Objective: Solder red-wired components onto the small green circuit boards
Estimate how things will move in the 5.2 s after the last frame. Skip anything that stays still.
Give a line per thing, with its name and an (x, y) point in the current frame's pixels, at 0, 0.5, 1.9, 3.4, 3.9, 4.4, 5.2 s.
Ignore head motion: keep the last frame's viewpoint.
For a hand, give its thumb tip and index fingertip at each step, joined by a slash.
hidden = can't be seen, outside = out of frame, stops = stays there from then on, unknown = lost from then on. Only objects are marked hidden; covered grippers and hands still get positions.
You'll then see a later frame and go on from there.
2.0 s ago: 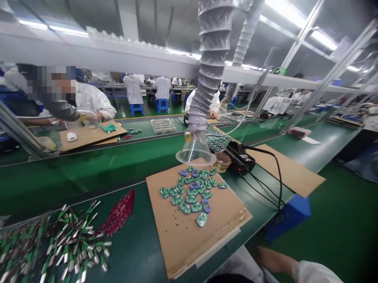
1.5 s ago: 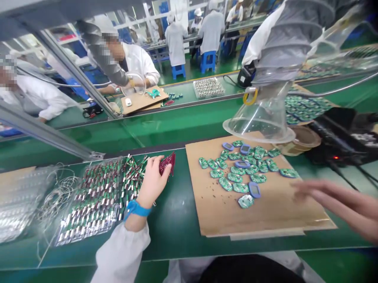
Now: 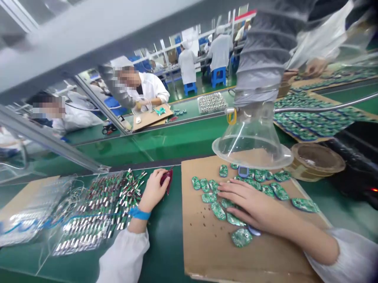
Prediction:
small green circuit board: (242, 237) (242, 237) (227, 207) (240, 194) (240, 194) (228, 193) (232, 198)
brown cardboard sheet: (248, 216) (248, 216) (242, 216) (235, 188) stops
left hand: (168, 178)/(169, 173) (166, 173)/(167, 171) (231, 233)/(238, 230) (236, 235)/(233, 205) (210, 193)/(214, 194) (217, 192)/(218, 194) (219, 195)/(219, 197)
right hand: (231, 210)/(219, 199) (237, 205)/(222, 196) (247, 185)/(240, 182) unknown

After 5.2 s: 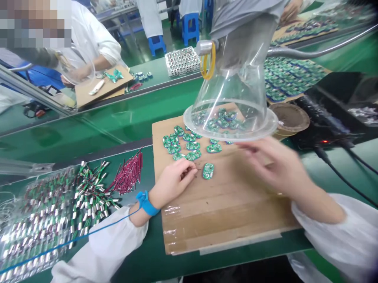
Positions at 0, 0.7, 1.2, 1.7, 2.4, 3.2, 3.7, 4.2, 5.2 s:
black soldering iron: hidden hidden (277, 179) (269, 193) (268, 193) (268, 192) (265, 193) (267, 195) (266, 192)
left hand: (195, 170)/(195, 172) (199, 177)/(198, 181) (197, 176)/(198, 180) stops

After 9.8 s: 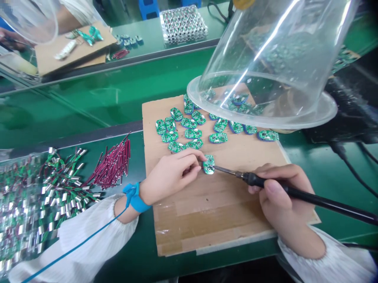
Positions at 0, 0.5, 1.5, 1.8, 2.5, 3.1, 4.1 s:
black soldering iron: (281, 188) (228, 175) (216, 186) (215, 184) (229, 176) (227, 179) (267, 163)
small green circuit board: (209, 164) (204, 162) (193, 183) (191, 179) (199, 174) (198, 170) (196, 169)
short red wire: hidden (188, 166) (111, 180) (77, 186) (188, 157) (185, 156) (189, 158)
left hand: (197, 168)/(194, 175) (153, 158)/(154, 152) outside (69, 160)/(82, 170) (196, 171)/(196, 173) (199, 179)/(201, 181) (193, 170)/(194, 173)
right hand: (263, 180)/(263, 178) (224, 169)/(212, 166) (204, 186)/(192, 178) (202, 181)/(190, 173) (204, 183)/(203, 165) (208, 177)/(207, 176) (254, 156)/(251, 162)

